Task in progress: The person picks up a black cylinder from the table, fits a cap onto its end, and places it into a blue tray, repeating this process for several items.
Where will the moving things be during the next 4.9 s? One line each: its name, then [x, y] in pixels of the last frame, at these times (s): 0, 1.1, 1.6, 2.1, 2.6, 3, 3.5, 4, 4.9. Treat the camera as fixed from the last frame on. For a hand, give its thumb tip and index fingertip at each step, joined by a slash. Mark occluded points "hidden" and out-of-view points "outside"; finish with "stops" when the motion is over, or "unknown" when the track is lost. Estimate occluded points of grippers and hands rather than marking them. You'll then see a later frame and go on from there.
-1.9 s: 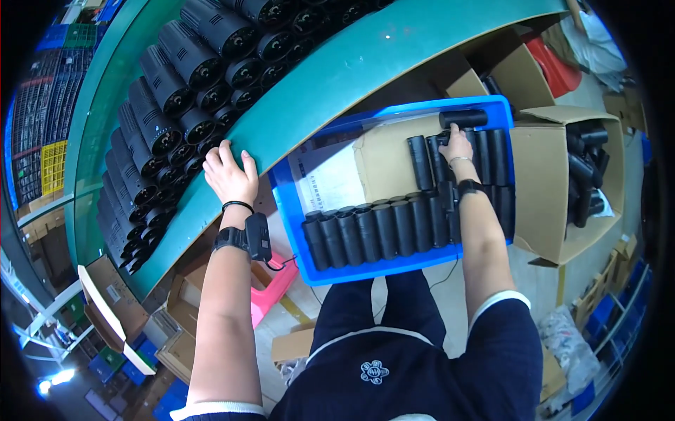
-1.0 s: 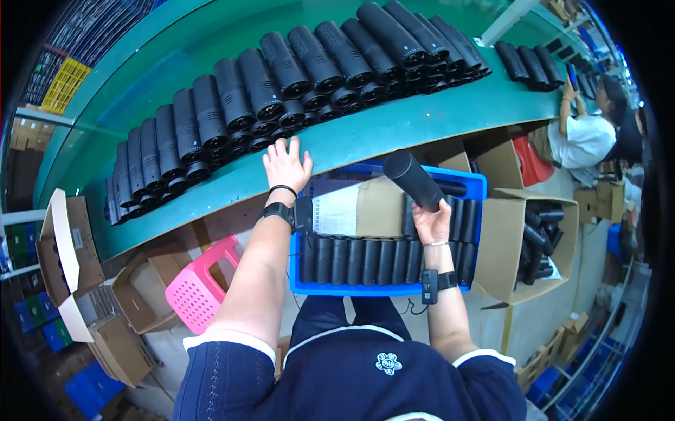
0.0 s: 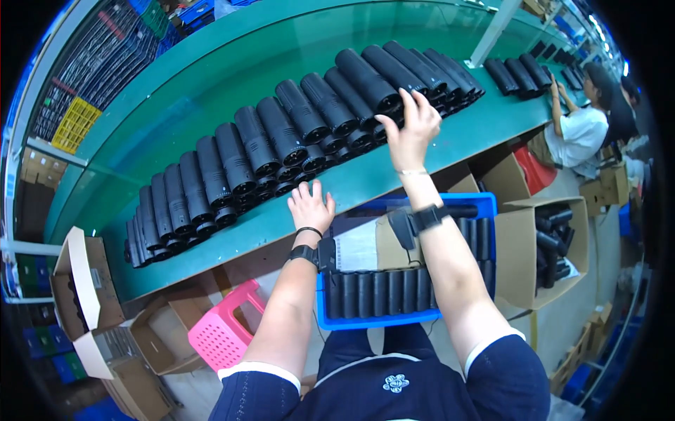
black plastic cylinder: hidden [414, 242] [398, 272] [388, 291] [360, 278] [366, 118] [337, 82] stops
left hand: [328, 195]/[317, 182] [395, 259]/[396, 260] [406, 275]/[398, 254] [376, 299]/[385, 272] [359, 288]/[355, 256] [331, 278]/[295, 244] [318, 289]/[310, 273] [314, 131]/[309, 126] [301, 135]/[295, 135]
right hand: [387, 117]/[407, 95] [420, 252]/[412, 252] [421, 278]/[413, 263] [397, 316]/[399, 278] [365, 300]/[356, 265] [395, 164]/[416, 121] [375, 122]/[385, 100] [425, 272]/[424, 270] [444, 283]/[442, 281]

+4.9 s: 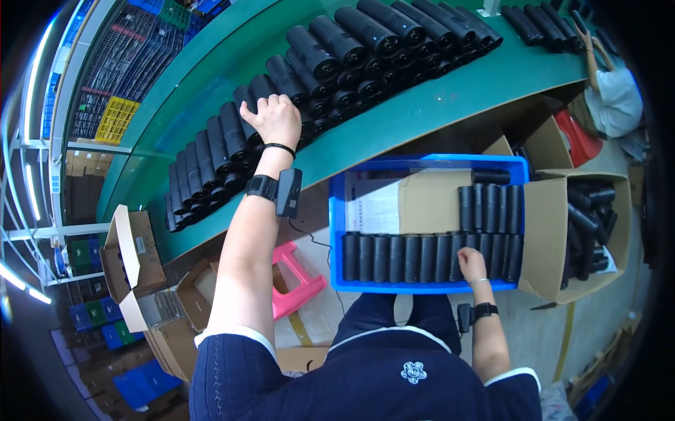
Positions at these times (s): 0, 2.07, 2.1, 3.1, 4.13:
black plastic cylinder: [465, 208] [465, 201] [464, 200] [408, 232] [404, 290]
black plastic cylinder: [490, 177] [490, 177] [490, 177] [494, 178] [392, 262]
left hand: [290, 105]/[285, 106] [402, 244]/[403, 244] [403, 249]/[404, 249] [414, 252]/[407, 224] [397, 297]/[407, 268]
right hand: [462, 255]/[461, 253] [462, 212]/[472, 203] [459, 211]/[472, 200] [472, 187]/[470, 181] [395, 284]/[391, 240]

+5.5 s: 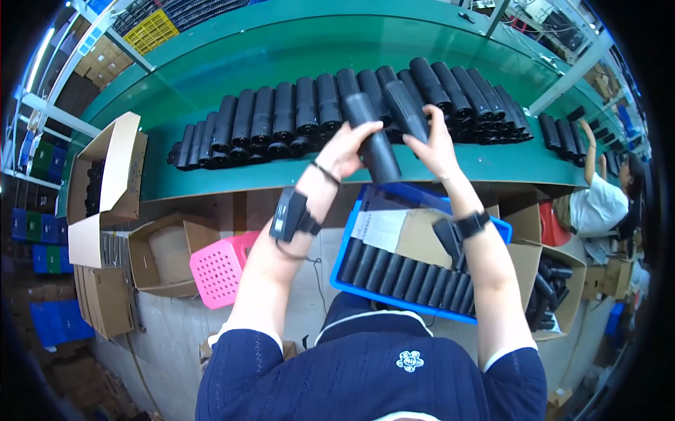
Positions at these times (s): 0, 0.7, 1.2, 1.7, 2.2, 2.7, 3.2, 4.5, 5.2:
black plastic cylinder: [371, 137] [383, 83] [388, 87] stops
black plastic cylinder: [406, 111] [410, 88] stops
black plastic cylinder: hidden hidden hidden [442, 255] [430, 256] [414, 247] [392, 253] [331, 84] hidden
black plastic cylinder: hidden hidden hidden hidden [479, 262] [444, 254] [411, 236] [366, 85] [366, 85]
black plastic cylinder: hidden [464, 252] [464, 252] [464, 252] [464, 252] [464, 252] hidden hidden [409, 236]
left hand: [383, 131]/[375, 123] [390, 81]/[372, 84] [396, 198]/[398, 195] [441, 267]/[459, 258] [439, 270]/[437, 246] [432, 264]/[424, 239] [395, 271]/[383, 241] [341, 89]/[320, 79] [401, 254]/[402, 252]
right hand: [410, 139]/[424, 110] [440, 233]/[442, 228] [469, 276]/[471, 273] [448, 269]/[447, 269] [471, 270]/[483, 267] [435, 276]/[437, 252] [395, 274]/[387, 254] [408, 207]/[408, 206] [406, 247]/[414, 240]

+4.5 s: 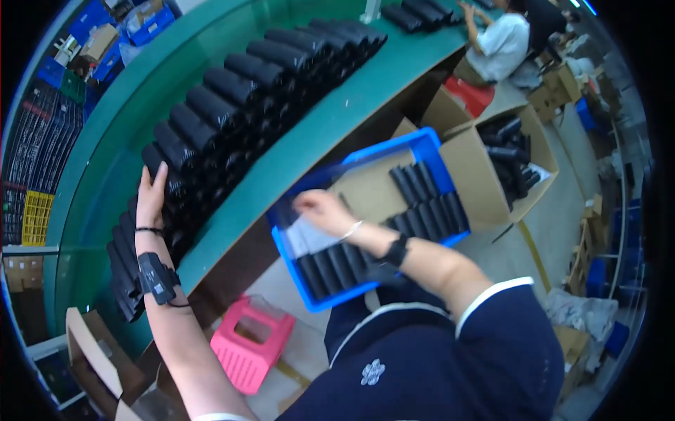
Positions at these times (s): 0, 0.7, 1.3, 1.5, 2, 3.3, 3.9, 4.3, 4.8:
black plastic cylinder: hidden [343, 214] [364, 222] [354, 231] [319, 277] [205, 331] [146, 196] [142, 207] [134, 211]
black plastic cylinder: [403, 186] [403, 186] [401, 181] [399, 181] [366, 221] [230, 275] [138, 192] [144, 194] [144, 194]
left hand: [163, 168]/[148, 170] [339, 249]/[339, 246] [372, 247]/[355, 226] [369, 251]/[350, 236] [340, 281]/[320, 264] [225, 330]/[203, 303] [156, 200]/[153, 205] [151, 210]/[143, 207] [139, 213]/[119, 216]
right hand: [303, 214]/[302, 211] [350, 224]/[352, 211] [385, 190]/[384, 177] [392, 185]/[391, 170] [393, 210]/[380, 208] [266, 270]/[254, 275] [158, 213]/[154, 196] [226, 244]/[226, 244] [371, 274]/[372, 271]

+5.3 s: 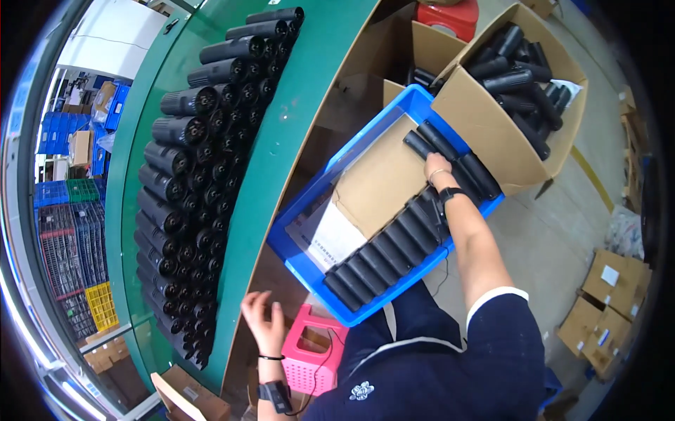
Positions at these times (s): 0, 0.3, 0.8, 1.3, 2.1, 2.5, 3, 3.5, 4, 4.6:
black plastic cylinder: [420, 145] [419, 144] [361, 213] [337, 269] [281, 318] [235, 361] [171, 319] [154, 327] stops
black plastic cylinder: [437, 140] [437, 140] [437, 140] [434, 140] [304, 276] [247, 328] [208, 338] [175, 364] [201, 373] [198, 375]
left hand: [275, 307]/[266, 295] [334, 291]/[334, 281] [369, 253]/[366, 214] [353, 276]/[336, 259] [299, 334]/[284, 304] [250, 373]/[229, 349] [159, 319]/[164, 312] [177, 357]/[152, 348] [197, 385]/[189, 371] [188, 378]/[184, 358]
right hand: [431, 163]/[430, 161] [434, 150]/[434, 145] [377, 219]/[376, 214] [428, 136]/[428, 126] [337, 278]/[331, 250] [272, 336]/[266, 318] [233, 349]/[233, 334] [216, 365]/[199, 337] [230, 353]/[217, 341] [234, 370]/[216, 347]

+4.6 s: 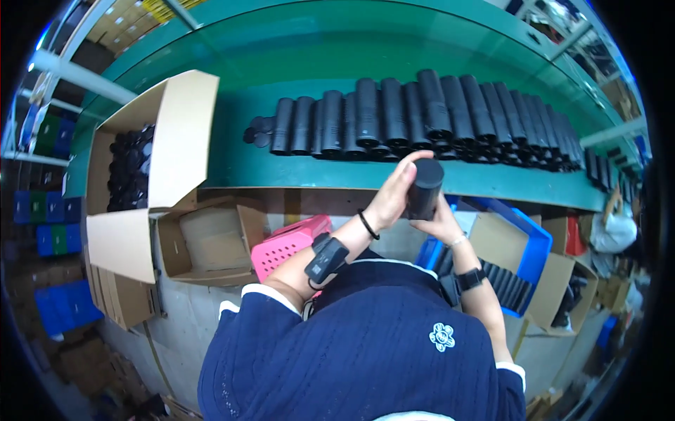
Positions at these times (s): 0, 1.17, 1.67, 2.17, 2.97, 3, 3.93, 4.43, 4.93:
black plastic cylinder: hidden hidden [469, 275] [481, 270] [477, 306] [476, 306] [478, 304] [506, 264] [470, 232]
pair of black plastic cylinders: hidden hidden [451, 267] [451, 265] [442, 260] [442, 261] [460, 269] [470, 260] [431, 237]
left hand: [423, 176]/[426, 156] [350, 147]/[343, 132] [445, 259]/[443, 258] [453, 271]/[459, 268] [452, 275]/[451, 273] [450, 276]/[448, 274] [465, 276]/[465, 275] [470, 287]/[481, 272] [427, 271]/[441, 246]
right hand: [412, 222]/[420, 186] [451, 284]/[451, 287] [468, 267]/[476, 259] [476, 274]/[487, 267] [490, 305]/[483, 295] [489, 306]/[482, 295] [486, 306]/[482, 296] [498, 276]/[503, 248] [458, 254]/[462, 215]

